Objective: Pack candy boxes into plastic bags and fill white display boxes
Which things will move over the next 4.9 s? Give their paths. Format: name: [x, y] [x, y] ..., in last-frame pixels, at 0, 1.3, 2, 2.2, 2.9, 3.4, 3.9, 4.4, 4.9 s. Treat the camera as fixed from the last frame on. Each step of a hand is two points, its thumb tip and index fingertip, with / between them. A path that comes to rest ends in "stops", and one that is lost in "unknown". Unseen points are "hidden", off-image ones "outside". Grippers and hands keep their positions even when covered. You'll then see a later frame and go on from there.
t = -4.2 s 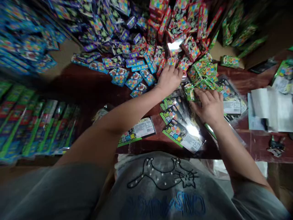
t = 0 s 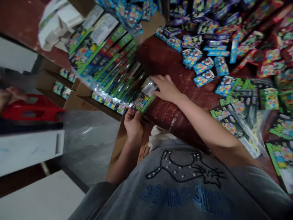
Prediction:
clear plastic bag with printed card: [233, 127] [206, 123] [183, 112] [181, 113] [188, 106] [188, 106] [183, 129] [180, 127] [180, 127]
blue candy box: [225, 86] [225, 86] [225, 86] [225, 86] [226, 85] [234, 114] [204, 101] [203, 104] [206, 104]
purple candy box: hidden hidden hidden hidden hidden [220, 108] [216, 109] [215, 98] [214, 105]
red candy box: [244, 61] [244, 61] [244, 61] [244, 61] [244, 61] [244, 61] [244, 61] [244, 61] [250, 54]
left hand: [140, 110]/[133, 108] [216, 124]/[209, 127] [190, 110]/[182, 110] [183, 108]/[175, 98] [212, 42]/[212, 31] [216, 104]/[227, 96] [190, 131]/[192, 114] [200, 112]/[207, 90] [243, 85]/[255, 59]
right hand: [154, 93]/[148, 77] [225, 121]/[227, 114] [191, 108]/[193, 105] [189, 108]/[188, 106] [221, 95]/[236, 70] [233, 125]/[241, 103] [208, 115]/[208, 91] [211, 104]/[222, 89] [265, 108]/[263, 84]

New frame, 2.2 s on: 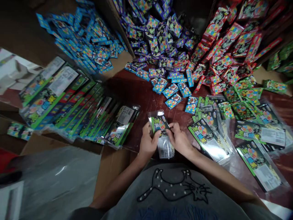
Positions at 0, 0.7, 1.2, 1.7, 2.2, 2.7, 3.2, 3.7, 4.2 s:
clear plastic bag with printed card: [162, 134] [168, 126] [168, 126] [166, 151] [163, 150] [163, 150] [163, 150] [163, 150] [150, 152]
blue candy box: [192, 105] [192, 105] [205, 129] [178, 123] [178, 124] [179, 125] [179, 125] [177, 119] [167, 126]
purple candy box: hidden hidden [193, 125] [189, 127] [186, 117] [187, 123] [187, 123] [185, 121] [177, 126]
red candy box: [199, 84] [199, 84] [199, 84] [199, 84] [199, 84] [202, 80] [199, 116] [199, 120] hidden
green candy box: [226, 111] [226, 111] [226, 111] [226, 111] [226, 111] [227, 110] [216, 124] [214, 125] [207, 131]
left hand: [161, 132]/[152, 122] [172, 74]/[169, 66] [189, 123]/[195, 113] [171, 155]/[171, 136] [178, 132]/[178, 111] [204, 103]/[206, 84] [199, 110]/[204, 114] [187, 146]/[190, 130] [155, 161]/[153, 143]
right hand: [166, 130]/[166, 128] [190, 114]/[196, 92] [206, 139]/[207, 118] [183, 135]/[179, 113] [184, 124]/[190, 108] [226, 118]/[219, 100] [213, 137]/[215, 115] [202, 140]/[201, 108] [175, 138]/[169, 117]

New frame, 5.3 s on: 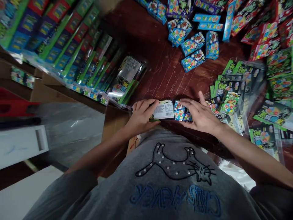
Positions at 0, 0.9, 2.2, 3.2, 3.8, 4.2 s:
clear plastic bag with printed card: [156, 111] [160, 109] [164, 108] [161, 107] [165, 104] [166, 106]
red candy box: hidden [194, 114] [194, 104] [193, 104] hidden hidden
green candy box: [230, 103] [230, 103] [230, 103] [230, 103] [233, 103] [194, 109]
left hand: [158, 121]/[159, 102] [165, 121]/[168, 101] [167, 120]/[170, 99] [165, 118]/[169, 98] [170, 117]/[174, 96] [171, 118]/[176, 97]
right hand: [180, 120]/[176, 101] [186, 119]/[181, 105] [186, 117]/[188, 87] [190, 115]/[187, 97] [214, 116]/[227, 85] [191, 116]/[185, 99]

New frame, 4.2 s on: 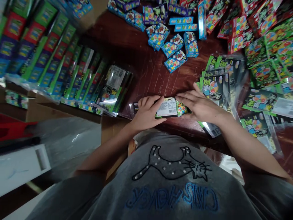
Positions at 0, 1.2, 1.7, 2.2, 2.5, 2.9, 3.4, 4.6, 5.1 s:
clear plastic bag with printed card: [157, 108] [173, 110] [168, 109] [117, 86] [117, 89] [107, 84] stops
clear plastic bag with printed card: hidden hidden [208, 116] [208, 116] [208, 114] [209, 104] [177, 117] [171, 93] [171, 94]
left hand: [164, 119]/[165, 98] [179, 105]/[169, 81] [171, 99]/[156, 82] [125, 76]/[115, 54] [128, 78]/[129, 71] [165, 95]/[159, 75] [185, 114]/[183, 117] [144, 41]/[149, 30] [145, 2]/outside
right hand: [182, 114]/[174, 99] [184, 101]/[186, 90] [174, 108]/[181, 101] [211, 105]/[228, 89] [208, 115]/[227, 104] [219, 109]/[221, 107] [186, 106]/[188, 97] [172, 82]/[181, 79] [173, 72]/[180, 54]

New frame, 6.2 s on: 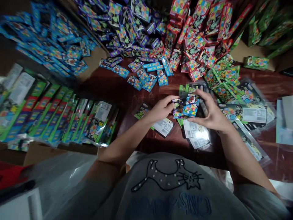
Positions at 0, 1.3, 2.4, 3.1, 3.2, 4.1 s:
clear plastic bag with printed card: [156, 120] [152, 127] [158, 134] [159, 126] [160, 126] [165, 124]
blue candy box: [190, 108] [174, 113] hidden hidden hidden hidden
purple candy box: [179, 108] [179, 108] [180, 133] hidden hidden hidden
left hand: [176, 105]/[182, 99] [153, 137]/[163, 122] [163, 142]/[165, 123] [164, 136]/[165, 117] [165, 136]/[165, 116] [194, 89]/[203, 71]
right hand: [188, 120]/[193, 89] [173, 121]/[174, 104] [181, 145]/[177, 127] [174, 146]/[174, 119] [174, 140]/[178, 116] [224, 112]/[234, 105]

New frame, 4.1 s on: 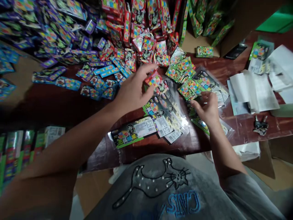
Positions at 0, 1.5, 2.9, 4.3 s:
clear plastic bag with printed card: [134, 132] [136, 132] [124, 149] [72, 149]
red candy box: [154, 81] [163, 107] hidden hidden
green candy box: [197, 109] [172, 111] [150, 137] hidden
left hand: [153, 87]/[156, 68] [150, 139]/[146, 117] [135, 152]/[132, 134] [98, 146]/[71, 134]
right hand: [189, 102]/[197, 93] [164, 122]/[163, 103] [156, 144]/[143, 129] [155, 127]/[165, 107]

